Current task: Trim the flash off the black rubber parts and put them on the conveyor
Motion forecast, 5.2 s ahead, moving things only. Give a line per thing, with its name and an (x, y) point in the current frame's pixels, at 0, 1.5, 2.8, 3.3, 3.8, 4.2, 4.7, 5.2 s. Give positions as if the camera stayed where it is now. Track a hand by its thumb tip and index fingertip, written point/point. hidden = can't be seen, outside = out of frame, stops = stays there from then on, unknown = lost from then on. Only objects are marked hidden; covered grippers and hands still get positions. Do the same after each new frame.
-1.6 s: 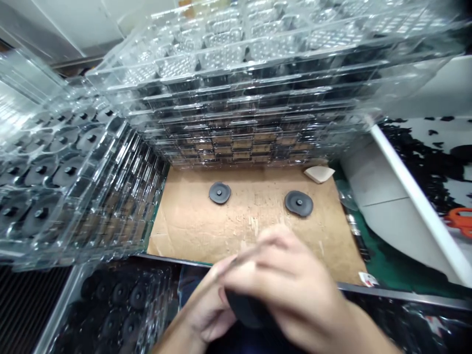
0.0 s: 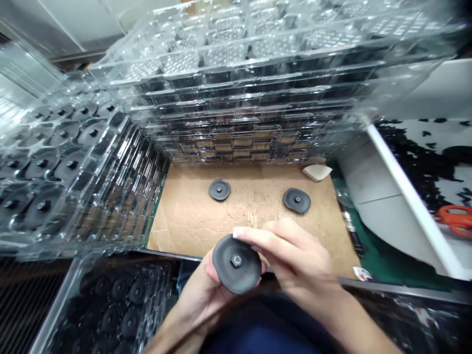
black oval rubber part: (237, 263) (239, 258) (249, 304) (244, 290) (240, 279) (221, 275) (245, 289) (234, 300)
cream wedge-shaped sponge: (240, 234) (282, 266) hidden (269, 241) (259, 234) (254, 231) stops
left hand: (223, 263)/(243, 241) (236, 280)/(234, 231) (241, 265)/(275, 288) (249, 282)/(263, 266) (224, 298)/(234, 245) (191, 284)/(221, 242) (248, 328)/(188, 267) (204, 329)/(225, 309)
right hand: (266, 244)/(246, 234) (285, 266)/(270, 253) (245, 266)/(230, 269) (269, 258)/(246, 247) (243, 257)/(221, 258) (262, 225)/(252, 217) (269, 282)/(257, 257) (247, 316)/(245, 329)

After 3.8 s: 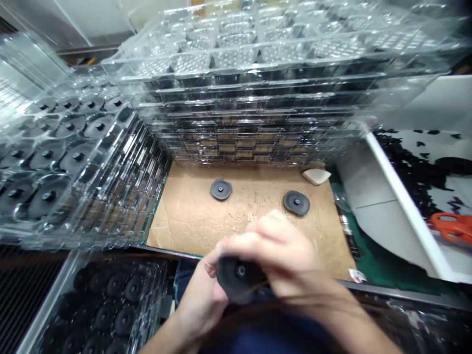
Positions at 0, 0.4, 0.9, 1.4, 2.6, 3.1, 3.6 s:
black oval rubber part: (240, 275) (222, 271) (244, 285) (234, 296) (403, 24) (400, 27) (400, 27)
left hand: (227, 290)/(236, 241) (195, 276)/(223, 239) (247, 323)/(194, 260) (206, 321)/(225, 305) outside unknown
right hand: (247, 253)/(225, 253) (262, 225)/(253, 216) (268, 279)/(258, 254) (248, 311)/(244, 323) (241, 182)/(239, 183) (240, 186)/(238, 184) (303, 158)/(293, 153)

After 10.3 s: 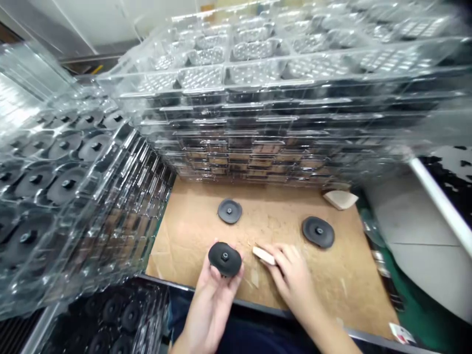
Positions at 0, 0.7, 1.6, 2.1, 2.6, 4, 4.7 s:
cream wedge-shaped sponge: (264, 256) (235, 278) (231, 264) (243, 244) (279, 285) (293, 308) (264, 289)
black oval rubber part: (225, 259) (225, 256) (224, 260) (225, 259) (223, 258) (238, 327) (239, 335)
left hand: (213, 264)/(218, 241) (225, 264)/(217, 244) (222, 266)/(216, 243) (224, 267)/(216, 242) (217, 264)/(212, 240) outside/(219, 284) outside/(219, 286)
right hand: (267, 259)/(261, 247) (240, 260)/(230, 260) (232, 252)/(222, 251) (243, 247)/(233, 244) (280, 279)/(271, 272) (298, 334)/(275, 315) (283, 333)/(256, 317)

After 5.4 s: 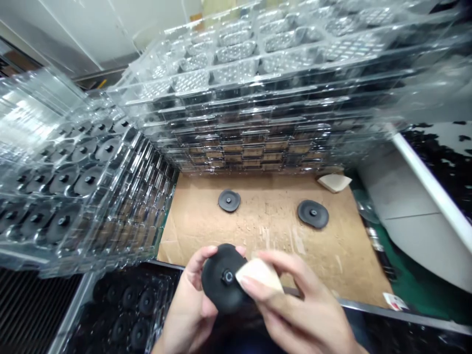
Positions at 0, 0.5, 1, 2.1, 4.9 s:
cream wedge-shaped sponge: (259, 276) (258, 256) (259, 293) hidden (251, 279)
black oval rubber part: (226, 278) (234, 274) (225, 269) (244, 257) hidden
left hand: (219, 307)/(217, 250) (220, 297)/(218, 247) (225, 293)/(215, 246) (242, 279)/(237, 241) unknown
right hand: (269, 289)/(244, 277) (268, 283)/(246, 270) (267, 290)/(246, 279) (261, 283)/(239, 266) (271, 294)/(240, 281)

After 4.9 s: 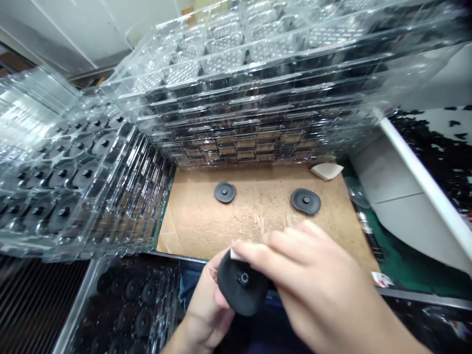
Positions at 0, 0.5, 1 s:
cream wedge-shaped sponge: (237, 254) (228, 237) (202, 226)
right hand: (253, 263)/(229, 258) (241, 244)/(218, 234) (232, 239)/(210, 225)

